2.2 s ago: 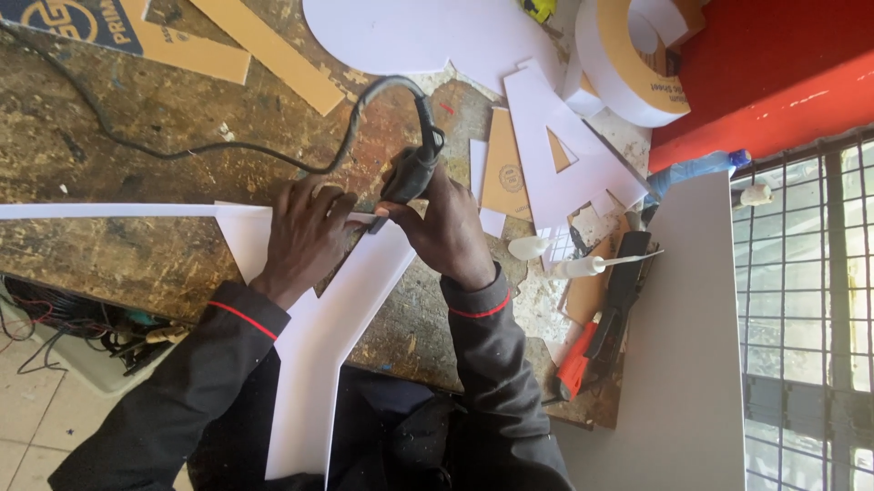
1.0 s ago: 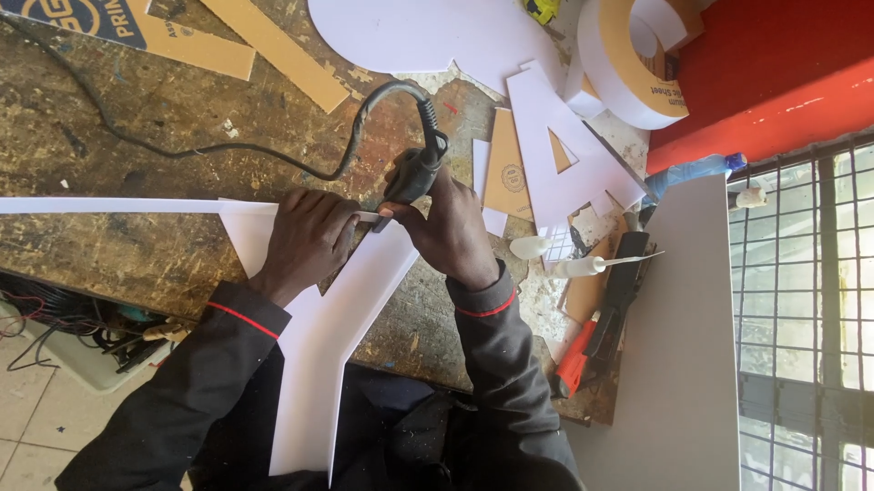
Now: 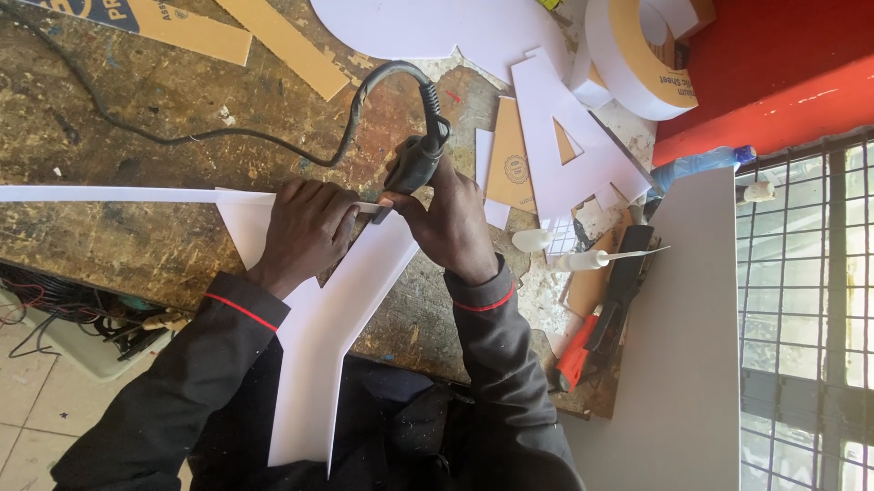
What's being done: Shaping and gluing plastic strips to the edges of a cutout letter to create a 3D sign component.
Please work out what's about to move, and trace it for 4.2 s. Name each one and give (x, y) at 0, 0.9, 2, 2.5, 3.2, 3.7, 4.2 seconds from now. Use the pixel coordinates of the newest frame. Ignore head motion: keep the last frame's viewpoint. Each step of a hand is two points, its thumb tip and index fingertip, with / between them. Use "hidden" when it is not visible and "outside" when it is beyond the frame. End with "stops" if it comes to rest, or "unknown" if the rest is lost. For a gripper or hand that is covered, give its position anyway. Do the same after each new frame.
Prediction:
long white plastic strip: (205, 195) (205, 196) (193, 196) (197, 195) (197, 200) (203, 212) (193, 225)
left hand: (357, 207)/(355, 201) (356, 207)/(357, 203) (321, 211)/(325, 208) (324, 208)/(324, 208) (323, 211)/(324, 208) (310, 215)/(326, 215) (310, 218)/(327, 216)
right hand: (379, 195)/(401, 158) (381, 195)/(401, 159) (377, 191)/(401, 169) stops

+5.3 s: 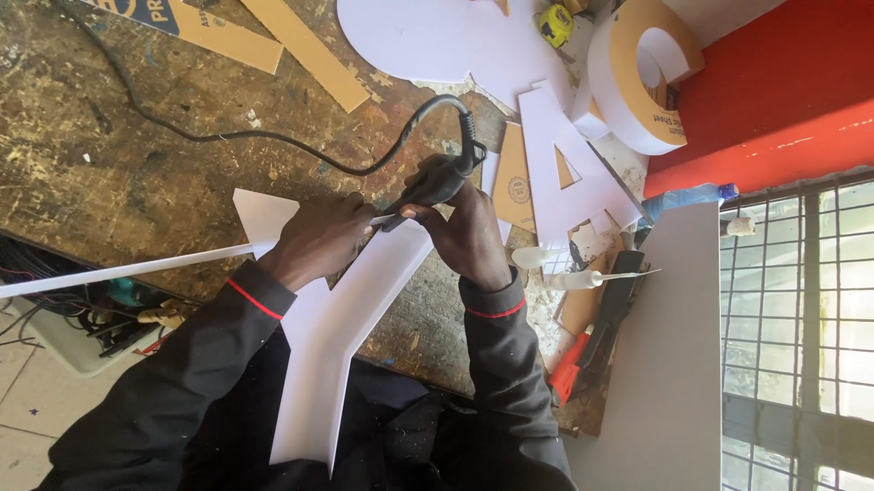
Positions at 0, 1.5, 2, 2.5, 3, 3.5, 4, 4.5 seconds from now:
black corded heat-bending tongs: (437, 180) (442, 193) (429, 173) (433, 170) (417, 177) (452, 196) (451, 195) (439, 179)
right hand: (396, 205)/(411, 190) (407, 220)/(404, 193) (390, 197)/(400, 175) (394, 195)/(411, 172) (391, 208)/(413, 173) (413, 210)/(423, 191) (403, 216)/(406, 205) (403, 203)/(410, 182)

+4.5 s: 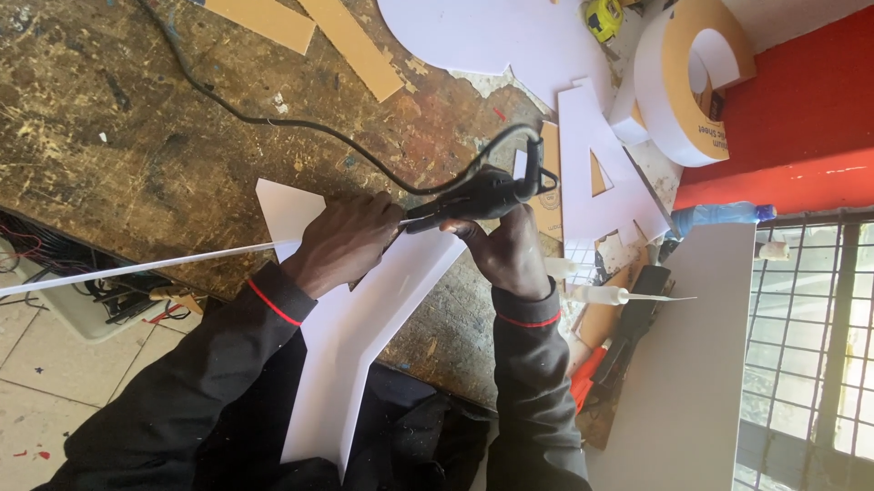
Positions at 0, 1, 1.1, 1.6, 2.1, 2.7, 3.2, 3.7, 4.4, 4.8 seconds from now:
long white plastic strip: (218, 254) (222, 252) (223, 251) (220, 254) (219, 265) (187, 308) (155, 346) (63, 450) (78, 459) (252, 359)
black corded heat-bending tongs: (481, 195) (460, 183) (458, 181) (460, 182) (461, 183) (461, 183) (456, 181) (459, 182) (460, 183) (460, 189)
left hand: (376, 230)/(383, 227) (371, 229)/(386, 224) (371, 230)/(386, 223) (353, 233)/(355, 216) (340, 243)/(358, 232) (340, 250)/(366, 235) (350, 253)/(365, 240) (371, 261)/(376, 232) (377, 260)/(377, 235) (365, 304)/(360, 257)

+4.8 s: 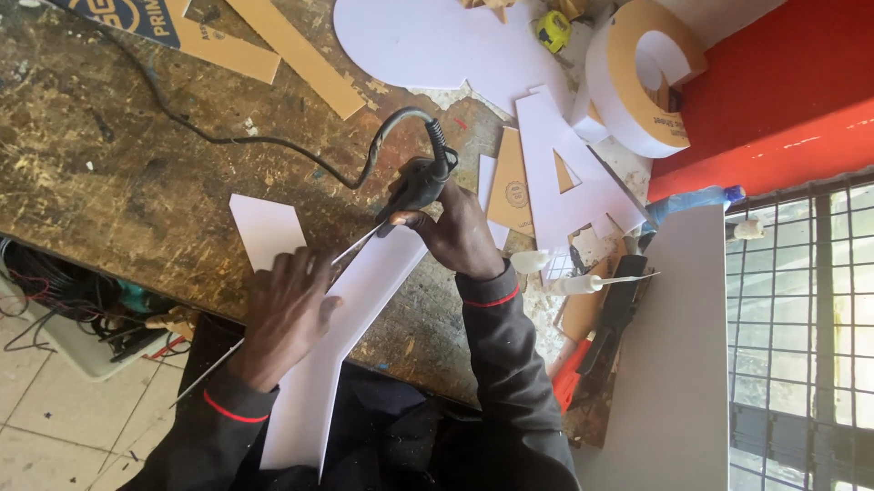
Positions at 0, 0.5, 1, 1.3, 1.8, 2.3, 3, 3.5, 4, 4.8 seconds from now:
white plastic letter Y: (314, 327) (299, 329) (289, 317) (295, 307) (291, 313) (290, 300) (317, 275) (323, 268) (320, 268) (305, 289)
long white plastic strip: (225, 357) (213, 305) (219, 255) (219, 276) (213, 294) (217, 286) (277, 256) (290, 251) (287, 250) (263, 270)
black corded heat-bending tongs: (418, 187) (440, 190) (455, 224) (459, 229) (487, 195) (390, 159) stops
left hand: (336, 303)/(328, 257) (331, 283)/(328, 253) (350, 272)/(361, 253) (362, 268)/(382, 249) (350, 262)/(377, 252) (339, 261)/(377, 252) (369, 278)/(380, 265) (378, 264)/(386, 261) (379, 262)/(389, 256) (375, 264)/(381, 262)
right hand: (389, 214)/(402, 184) (400, 225)/(422, 198) (417, 248)/(448, 210) (424, 244)/(450, 208) (433, 222)/(459, 179) (414, 188)/(420, 159) (426, 258)/(427, 258) (426, 256)/(428, 259) (427, 257)/(428, 259) (425, 272)/(411, 245)

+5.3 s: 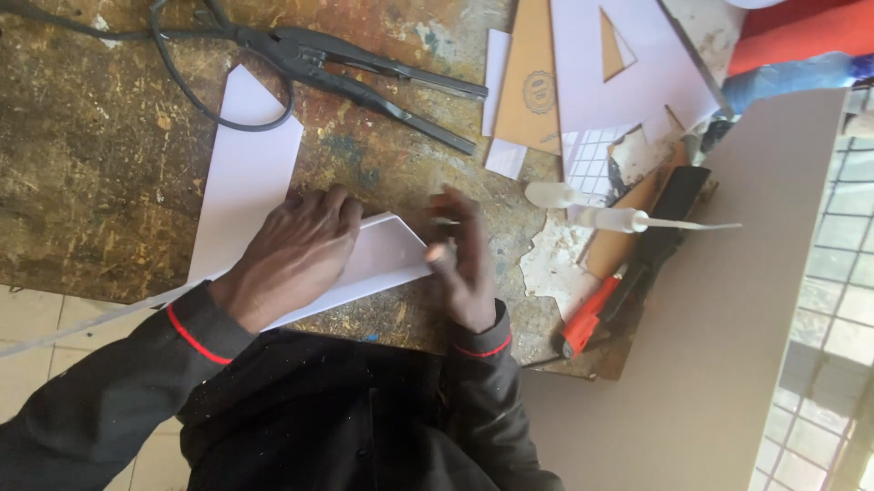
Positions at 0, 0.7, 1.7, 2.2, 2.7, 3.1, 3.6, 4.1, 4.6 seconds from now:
long white plastic strip: (164, 297) (146, 315) (147, 312) (146, 314) (143, 312) (141, 308) (148, 304) (140, 309) (147, 308)
small white glue bottle with short nozzle: (549, 195) (530, 209) (408, 276) (409, 274) (451, 284) (513, 244) (533, 213) stops
right hand: (431, 248)/(442, 190) (520, 216)/(555, 185) (392, 272)/(405, 272) (394, 272)/(407, 271) (435, 280)/(460, 278) (494, 242)/(521, 228) (525, 251)/(568, 243) (484, 259)/(483, 251) (481, 256)/(479, 248)

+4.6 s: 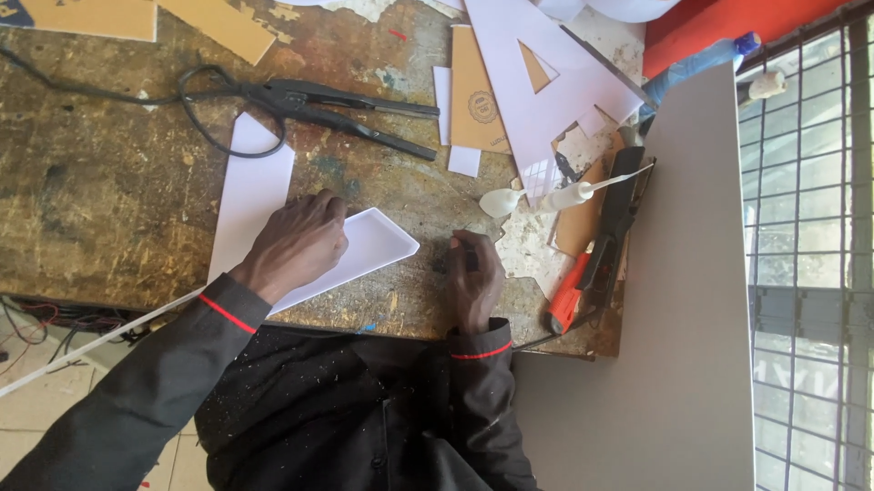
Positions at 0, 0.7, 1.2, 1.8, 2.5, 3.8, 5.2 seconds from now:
long white plastic strip: (178, 301) (181, 298) (160, 314) (154, 317) (172, 302) (167, 305) (174, 298)
right hand: (457, 240)/(454, 232) (452, 240)/(451, 233) (458, 250)/(455, 243) (447, 256)/(443, 246) (408, 248)/(412, 229) (380, 234)/(365, 197) (551, 195)/(573, 185)

